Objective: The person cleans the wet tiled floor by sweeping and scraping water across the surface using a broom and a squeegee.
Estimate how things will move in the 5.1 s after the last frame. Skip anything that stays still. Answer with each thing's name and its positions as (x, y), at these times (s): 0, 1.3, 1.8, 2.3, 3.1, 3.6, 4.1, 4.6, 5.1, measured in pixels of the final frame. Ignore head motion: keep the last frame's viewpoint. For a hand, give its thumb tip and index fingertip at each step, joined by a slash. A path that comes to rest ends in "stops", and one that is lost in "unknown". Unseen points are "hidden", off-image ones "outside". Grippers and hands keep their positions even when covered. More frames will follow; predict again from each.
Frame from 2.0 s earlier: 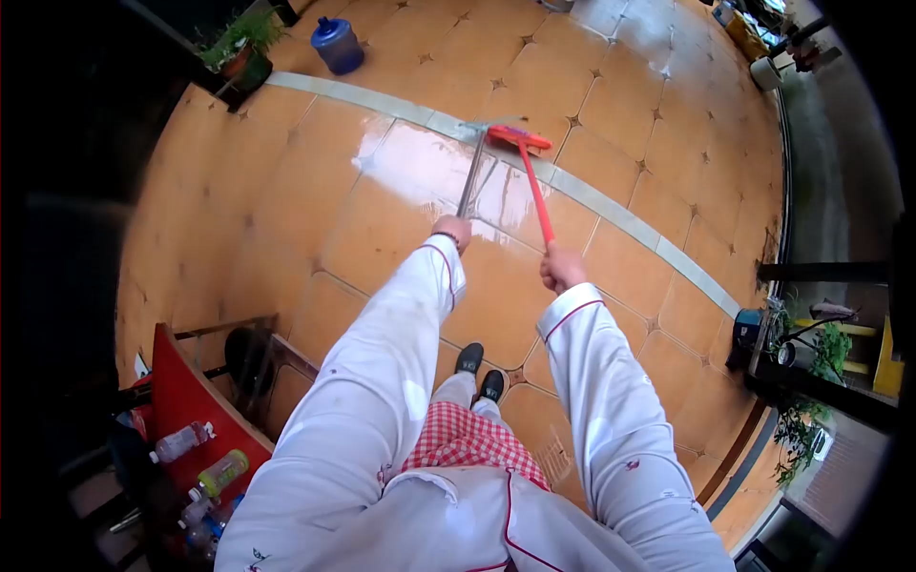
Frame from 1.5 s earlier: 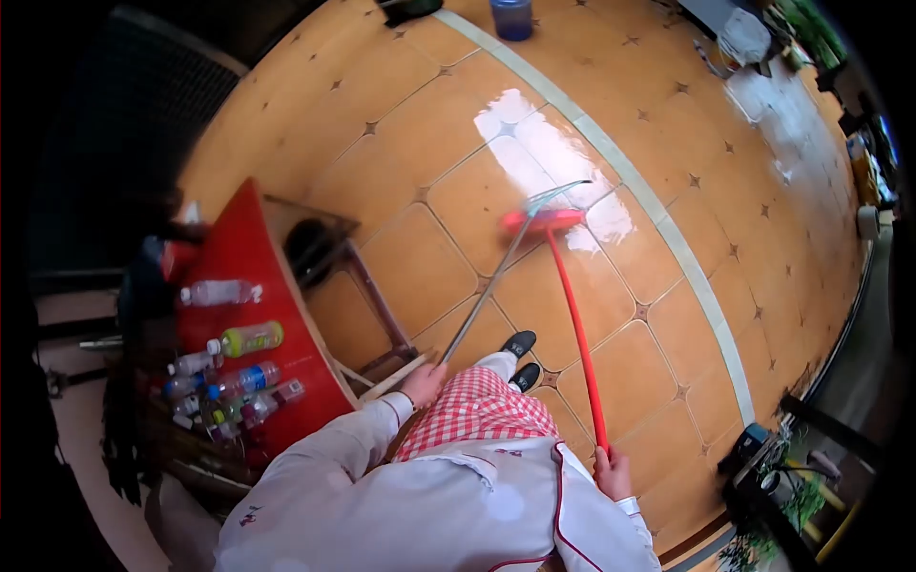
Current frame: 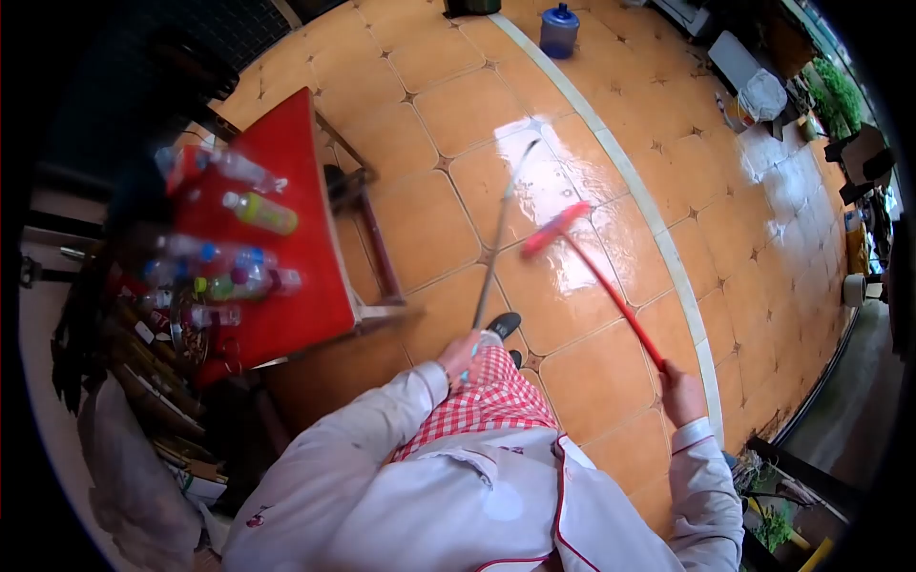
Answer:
red broom: (603, 282) (623, 390) (636, 349) (575, 321) (603, 156) (574, 299) (631, 209) (510, 213) (421, 134)
teal squeegee with metal handle: (497, 246) (515, 303) (534, 279) (457, 236) (529, 127) (512, 213) (549, 155) (412, 189) (401, 169)
left hand: (474, 331)/(480, 350) (441, 382)/(429, 389) (480, 329)/(465, 327) (377, 297)/(363, 297) (491, 169)/(476, 177) (436, 247)/(423, 247) (505, 202)/(495, 217) (404, 250)/(407, 265) (450, 200)/(451, 208)
right hand: (664, 374)/(668, 363) (614, 509)/(613, 514) (614, 416)/(603, 427) (566, 426)/(563, 424) (586, 210)/(577, 213) (549, 395)/(541, 399) (624, 274)/(616, 282) (578, 310)/(581, 308) (492, 136)/(496, 135)

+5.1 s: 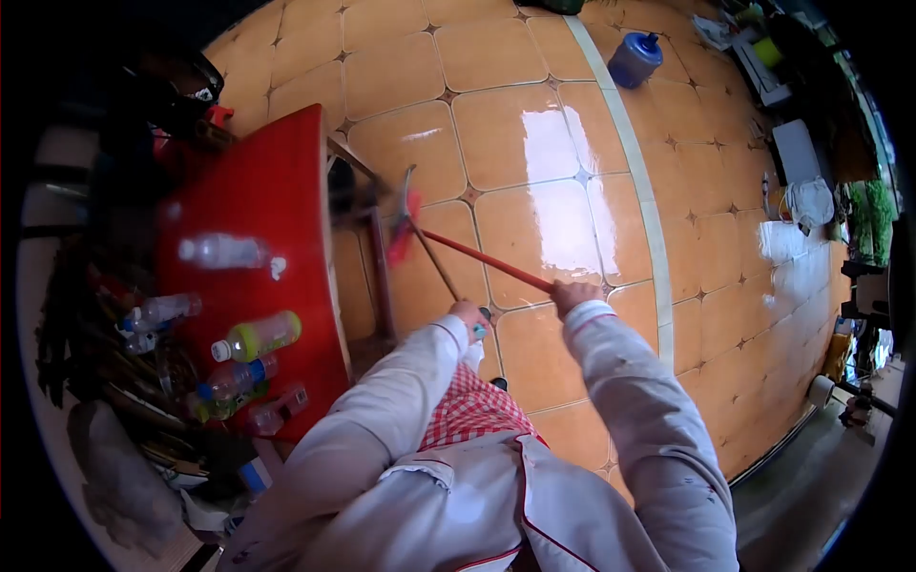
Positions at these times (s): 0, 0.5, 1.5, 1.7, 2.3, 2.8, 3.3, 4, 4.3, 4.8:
red broom: (469, 252) (649, 259) (603, 422) (666, 443) (539, 502) (563, 525) (503, 543) (566, 546) (500, 543) (599, 499)
teal squeegee with metal handle: (429, 253) (585, 236) (514, 404) (598, 430) (467, 472) (500, 479) (468, 491) (574, 504) (496, 497) (587, 461)
left hand: (480, 313)/(478, 319) (565, 302)/(564, 322) (541, 454)/(543, 460) (578, 472)/(578, 482) (417, 516)/(413, 523) (453, 503)/(442, 509) (374, 512)/(364, 504) (513, 510)/(504, 511) (417, 514)/(406, 511) (520, 479)/(512, 483)
right hand: (557, 296)/(560, 289) (725, 321)/(730, 319) (673, 466)/(676, 457) (706, 488)/(711, 481) (555, 567)/(562, 561) outside/(568, 570) outside (512, 568)/(511, 566) outside (556, 527)/(551, 523)

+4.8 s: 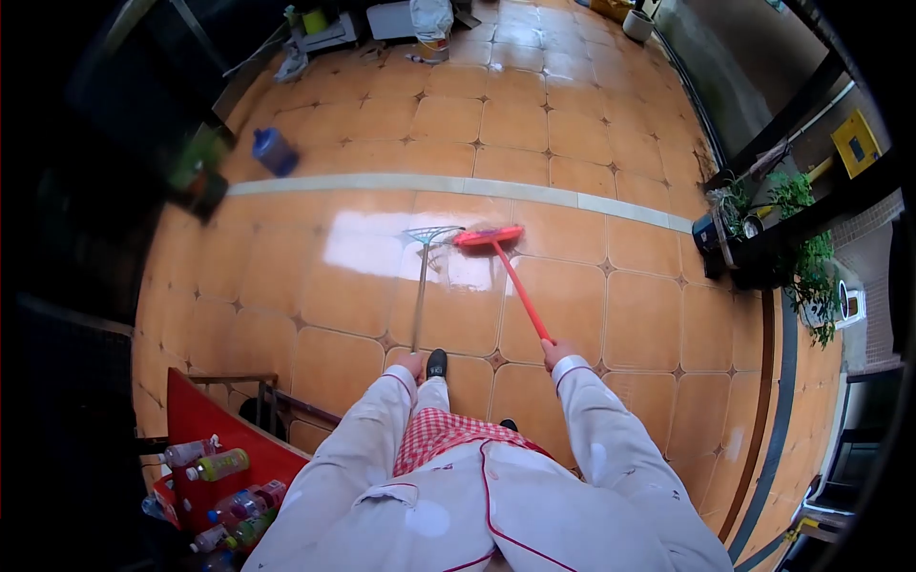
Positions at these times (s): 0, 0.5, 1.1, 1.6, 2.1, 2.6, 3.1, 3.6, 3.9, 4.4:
red broom: (517, 282) (478, 337) (456, 193) (521, 321) (539, 201) (505, 271) (458, 220) (401, 253) (362, 166) (395, 301)
teal squeegee with metal handle: (421, 287) (371, 314) (398, 179) (420, 291) (469, 176) (426, 277) (350, 259) (323, 272) (322, 173) (310, 302)
left hand: (421, 361)/(421, 371) (338, 377)/(334, 387) (388, 228)/(383, 242) (383, 359)/(374, 365) (457, 222)/(448, 233) (397, 340)/(390, 354) (330, 347)/(330, 360) (301, 330)/(296, 343) (317, 214)/(313, 228) (276, 384)/(274, 395)
right hand: (544, 341)/(544, 346) (518, 426)/(519, 425) (486, 255)/(485, 259) (543, 415)/(542, 419) (554, 254)/(552, 263) (543, 345)/(543, 355) (505, 296)/(506, 304) (433, 316)/(434, 326) (379, 202)/(379, 209) (442, 378)/(450, 382)

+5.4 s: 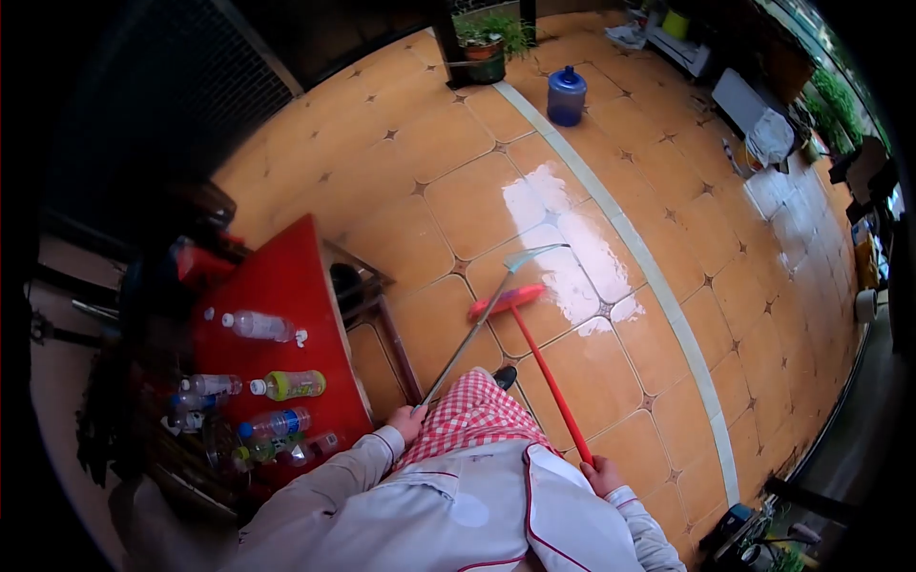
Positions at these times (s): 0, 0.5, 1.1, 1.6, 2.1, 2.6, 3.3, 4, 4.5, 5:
red broom: (542, 366) (418, 270) (544, 216) (372, 196) (494, 170) (378, 154) (457, 110) (463, 135) (493, 63) (440, 109)
teal squeegee with metal handle: (477, 325) (397, 270) (467, 203) (344, 211) (419, 182) (359, 147) (427, 100) (396, 89) (463, 41) (408, 83)
left hand: (423, 408)/(420, 422) (425, 330)/(426, 331) (455, 255)/(456, 266) (363, 232)/(366, 238) (434, 216)/(439, 223) (355, 185)/(360, 192) (409, 131)/(408, 137) (340, 103)/(333, 108) (429, 53)/(421, 59) (354, 88)/(347, 92)
right hand: (585, 462)/(585, 464) (471, 296)/(478, 295) (618, 232)/(628, 235) (419, 203)/(424, 202) (562, 167)/(570, 168) (440, 157)/(435, 155) (511, 106)/(515, 106) (423, 168)/(429, 179) (465, 82)/(463, 87) (383, 128)/(392, 135)

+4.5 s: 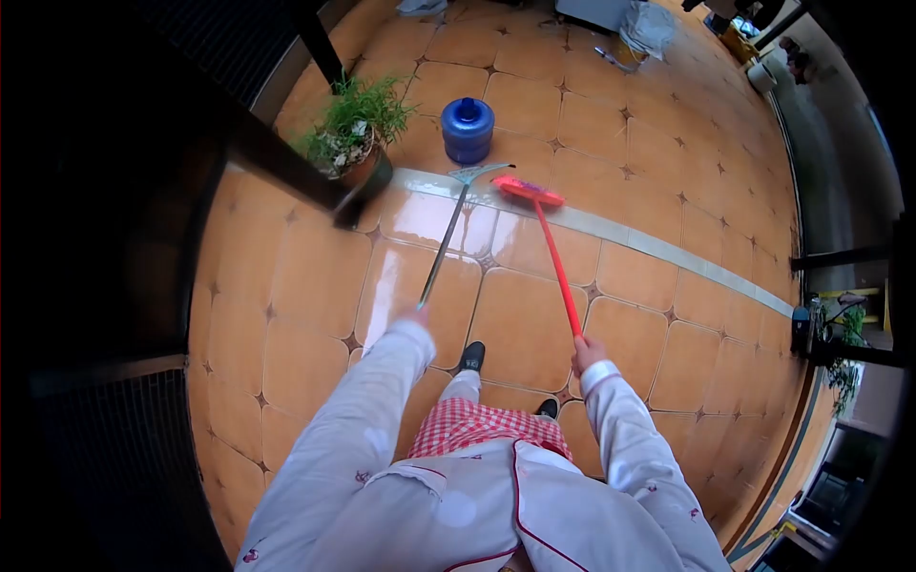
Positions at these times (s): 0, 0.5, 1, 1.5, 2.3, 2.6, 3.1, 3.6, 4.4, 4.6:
red broom: (555, 257) (521, 360) (541, 272) (571, 437) (590, 370) (551, 364) (508, 219) (569, 430) (640, 414) (612, 472)
teal squeegee with metal handle: (449, 232) (407, 343) (467, 235) (483, 358) (497, 272) (400, 343) (434, 213) (505, 334) (584, 310) (579, 398)
left hand: (431, 305)/(418, 317) (376, 433)/(367, 440) (441, 317)/(438, 329) (423, 423)/(415, 428) (446, 358)/(440, 369) (377, 433)/(378, 445) (415, 278)/(413, 293) (434, 404)/(418, 407) (517, 378)/(501, 378) (519, 447)/(498, 447)
right hand: (578, 337)/(572, 339) (556, 469)/(564, 460) (559, 380)/(558, 384) (563, 536)/(563, 540) (580, 470)/(579, 466) (569, 471)/(575, 458) (527, 284)/(528, 288) (560, 537)/(560, 541) (609, 518)/(605, 518) (578, 555)/(574, 554)

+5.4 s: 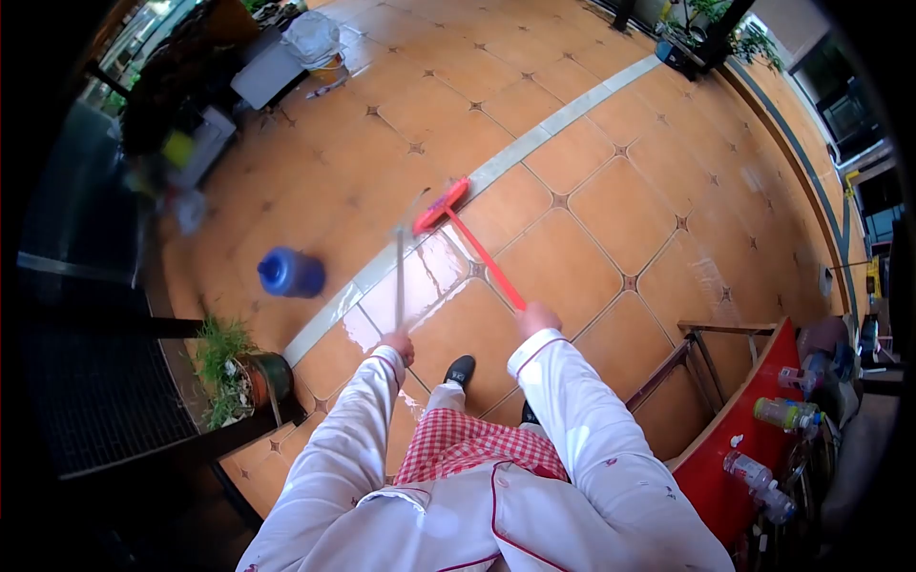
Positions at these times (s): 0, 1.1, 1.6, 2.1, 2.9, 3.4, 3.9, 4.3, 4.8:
red broom: (478, 249) (581, 394) (509, 540) outside (454, 457) (483, 565) (493, 545) (448, 502) (489, 532)
teal squeegee with metal handle: (399, 273) (473, 353) (413, 441) (381, 461) (314, 447) (314, 436) (317, 434) (319, 435) (350, 538)
left hand: (403, 328)/(406, 341) (413, 406)/(405, 416) (359, 492)/(356, 498) (351, 497)/(347, 509) (309, 495)/(312, 505) (302, 484)/(303, 494) (292, 480)/(293, 490) (306, 487)/(310, 497) outside
right hand: (524, 317)/(532, 320) (553, 469)/(556, 472) outside outside (472, 527)/(482, 523) outside (473, 559)/(477, 559) (453, 552)/(451, 552) outside

